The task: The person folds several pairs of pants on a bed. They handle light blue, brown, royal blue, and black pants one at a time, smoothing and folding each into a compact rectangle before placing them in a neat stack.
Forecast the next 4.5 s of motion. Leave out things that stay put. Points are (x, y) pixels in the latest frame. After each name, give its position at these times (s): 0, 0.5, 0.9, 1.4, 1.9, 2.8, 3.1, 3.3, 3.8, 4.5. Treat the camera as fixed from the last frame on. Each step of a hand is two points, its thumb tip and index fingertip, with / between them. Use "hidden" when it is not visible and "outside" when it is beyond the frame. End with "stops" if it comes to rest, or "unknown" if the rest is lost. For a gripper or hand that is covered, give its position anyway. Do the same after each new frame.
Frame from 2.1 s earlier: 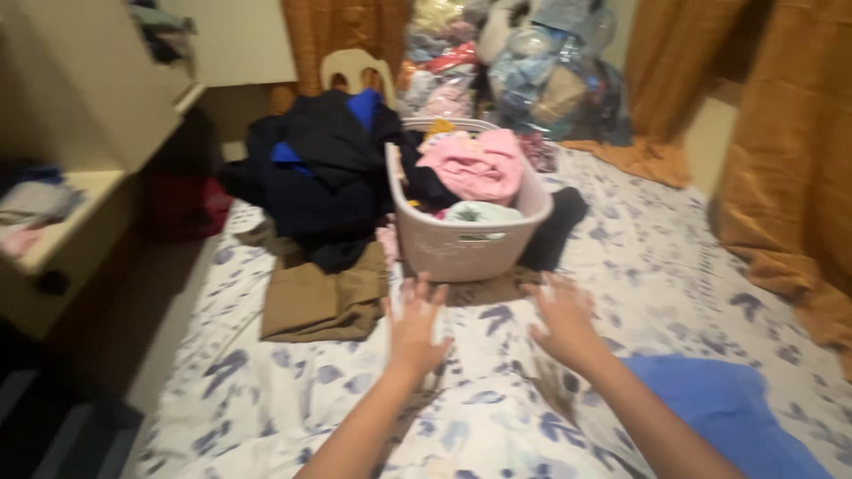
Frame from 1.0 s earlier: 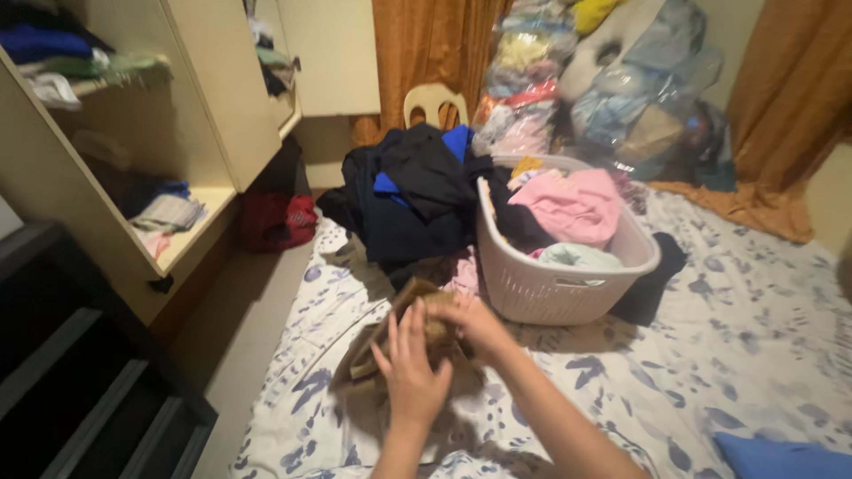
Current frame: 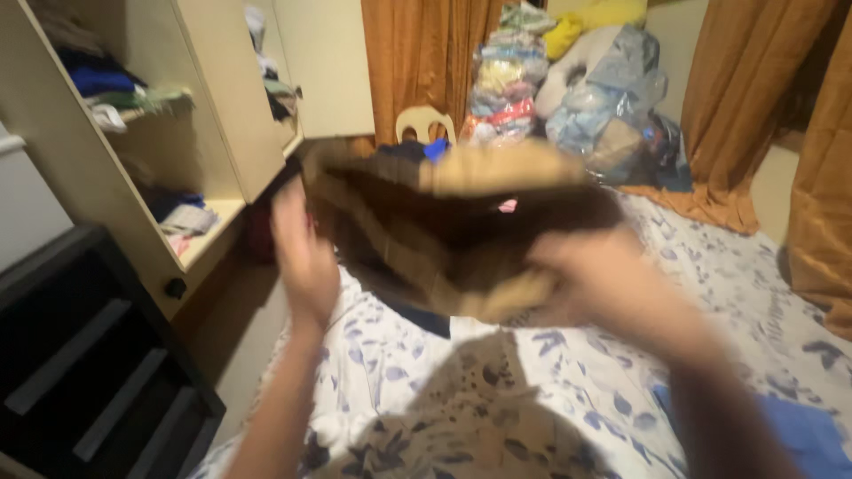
brown pants: (459, 233) (469, 391) (468, 388) (472, 337) (474, 299) (429, 298) (465, 307) (479, 311) (462, 334) (448, 310)
left hand: (320, 235)/(307, 201) (421, 407)/(412, 389) (441, 448)/(435, 376) (405, 363)/(407, 338) (353, 269)/(371, 204) (299, 221)/(330, 216) (327, 236)/(330, 225) (347, 275)/(346, 232) (373, 290)/(366, 290) (324, 241)/(323, 210)
right hand: (542, 267)/(531, 273) (447, 410)/(444, 365) (453, 402)/(440, 351) (525, 231)/(512, 215) (573, 161)/(556, 137) (582, 205)/(568, 182) (599, 221)/(574, 206) (591, 233)/(559, 239) (575, 277)/(599, 261) (578, 233)/(578, 201)

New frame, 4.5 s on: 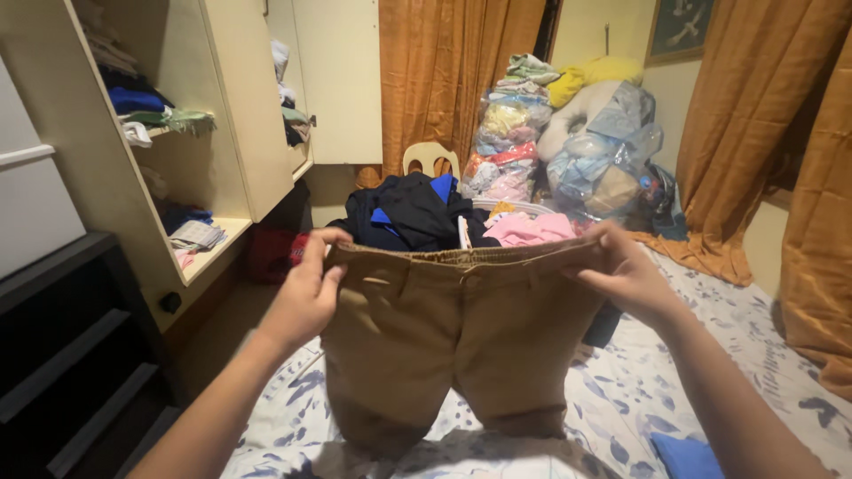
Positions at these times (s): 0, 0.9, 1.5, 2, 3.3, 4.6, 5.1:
brown pants: (455, 339) (449, 403) (466, 391) (438, 372) (461, 302) (422, 347) (435, 331)
left hand: (341, 265)/(344, 235) (350, 347)/(351, 301) (363, 342)/(346, 343) (374, 305)/(363, 317) (442, 251)/(426, 243) (429, 301)/(454, 295) (427, 264)/(456, 268)
right hand: (581, 274)/(582, 244) (556, 333)/(562, 315) (604, 340)/(610, 332) (522, 316)/(525, 302) (506, 262)/(528, 225) (475, 340)/(486, 294) (482, 321)/(505, 278)

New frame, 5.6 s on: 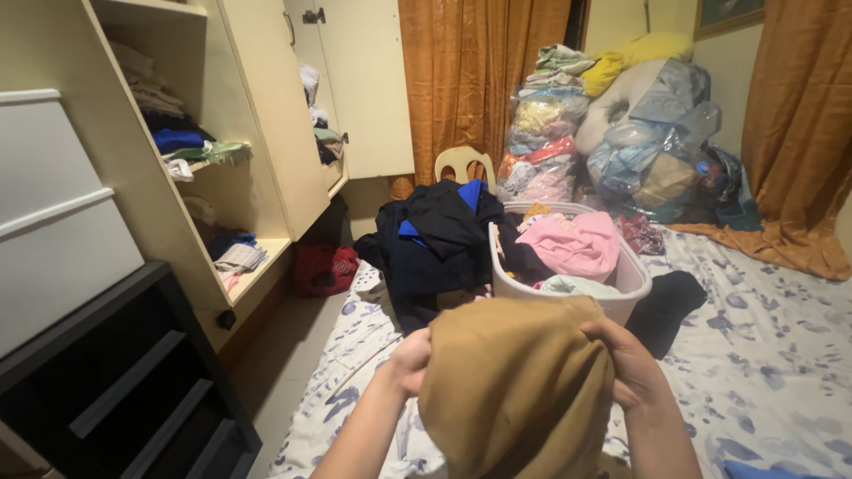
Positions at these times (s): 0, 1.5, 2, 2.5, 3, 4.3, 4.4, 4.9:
brown pants: (519, 386) (454, 388) outside outside outside outside outside outside
left hand: (453, 313)/(492, 331) (397, 312)/(408, 296) outside outside outside outside outside outside
right hand: (583, 324)/(563, 315) (571, 321)/(573, 295) outside outside outside outside outside outside

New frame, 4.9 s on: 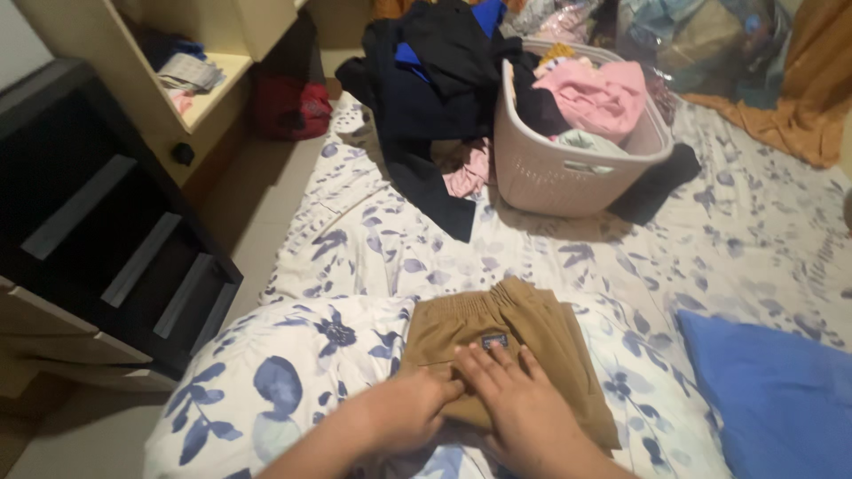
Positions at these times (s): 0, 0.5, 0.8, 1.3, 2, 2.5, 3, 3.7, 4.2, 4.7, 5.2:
brown pants: (503, 362) (471, 216) (323, 187) (327, 254) (330, 240) stops
royal blue buttoned shorts: (411, 60) (411, 60) (411, 60) (411, 60) (411, 60) (411, 60) (411, 60) (411, 60) (440, 114) (478, 145) (457, 153)
black garment: (453, 47) (453, 47) (453, 47) (453, 47) (453, 47) (453, 47) (445, 29) (463, 74) (479, 76) (468, 46) (468, 46)
left hand: (438, 420)/(463, 391) (402, 193)/(382, 155) (300, 196)/(286, 175) (372, 255)/(351, 233) (429, 225)/(415, 190) (423, 210)/(414, 186) (420, 207)/(418, 192) (429, 208)/(426, 199) (416, 212)/(409, 194) (407, 215)/(410, 202) (438, 240)/(443, 225)
right hand: (488, 430)/(464, 353) (474, 167)/(464, 179) (356, 152)/(342, 169) (367, 238)/(361, 242) (418, 151)/(422, 137) (431, 111)/(439, 100) (458, 22)/(457, 24) (466, 114)/(467, 121) (485, 116)/(494, 93) (410, 223)/(408, 224) (468, 202)/(490, 182)

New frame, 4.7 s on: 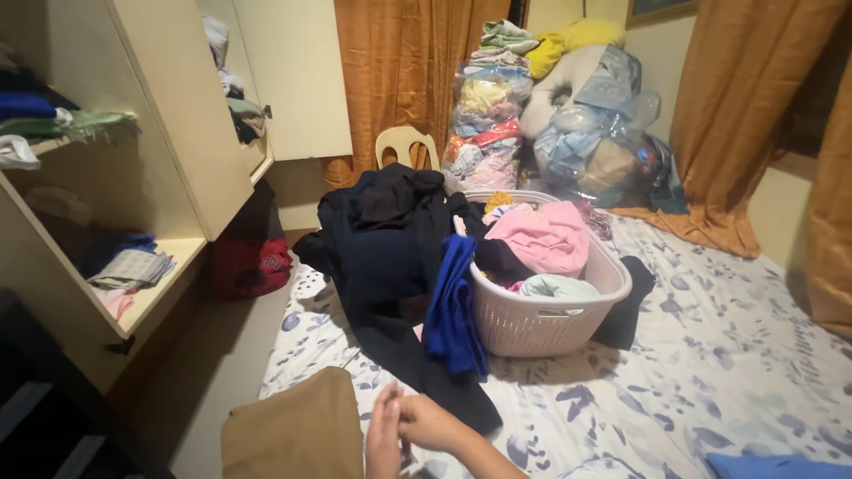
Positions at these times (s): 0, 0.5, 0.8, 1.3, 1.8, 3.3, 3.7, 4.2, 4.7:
royal blue buttoned shorts: (455, 309) (434, 314) (431, 320) (502, 395) (534, 357) outside outside outside outside
left hand: (391, 406)/(392, 386) (433, 433)/(435, 412) (438, 440)/(438, 407) (430, 428)/(407, 391) (332, 272)/(342, 240) outside outside outside outside
right hand: (396, 421)/(394, 422) (455, 364)/(475, 337) (465, 342)/(466, 331) (544, 288)/(532, 273) (719, 202)/(712, 193) outside outside outside outside

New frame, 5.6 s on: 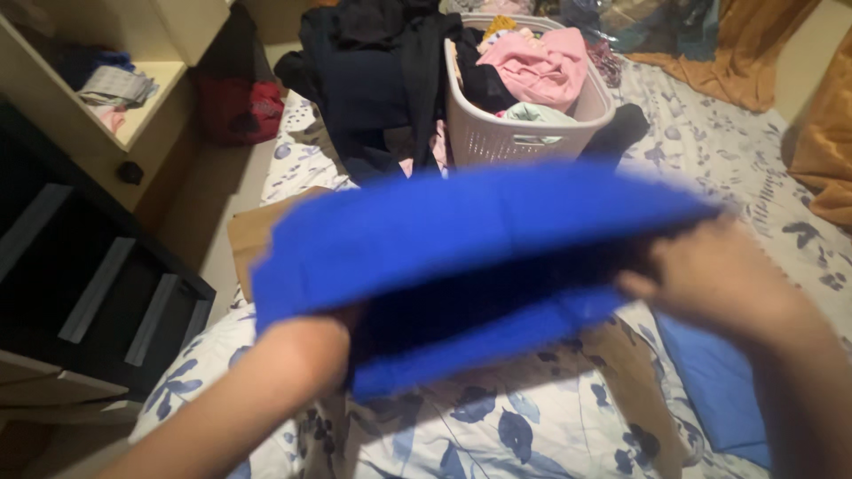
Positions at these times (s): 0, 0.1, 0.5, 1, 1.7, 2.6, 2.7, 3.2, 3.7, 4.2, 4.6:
royal blue buttoned shorts: (466, 266) (466, 311) (457, 332) (460, 317) (490, 192) (387, 122) (391, 143) (398, 83) (487, 387) (490, 384) (464, 369)
left hand: (346, 340)/(343, 303) (361, 370)/(324, 369) (348, 443)/(328, 420) (383, 341)/(365, 334) (461, 116)/(415, 119) outside outside (66, 61)/(84, 32) (272, 456)/(283, 452) (359, 249)/(356, 248) (351, 276)/(336, 277)
right hand: (624, 287)/(678, 280) (617, 320)/(668, 318) (621, 356)/(628, 325) (536, 338)/(516, 289) (636, 99)/(616, 78) (683, 185)/(658, 149) (694, 87)/(676, 58) (753, 34)/(742, 4) (710, 407)/(670, 375) (535, 247)/(529, 243) (495, 239)/(501, 237)

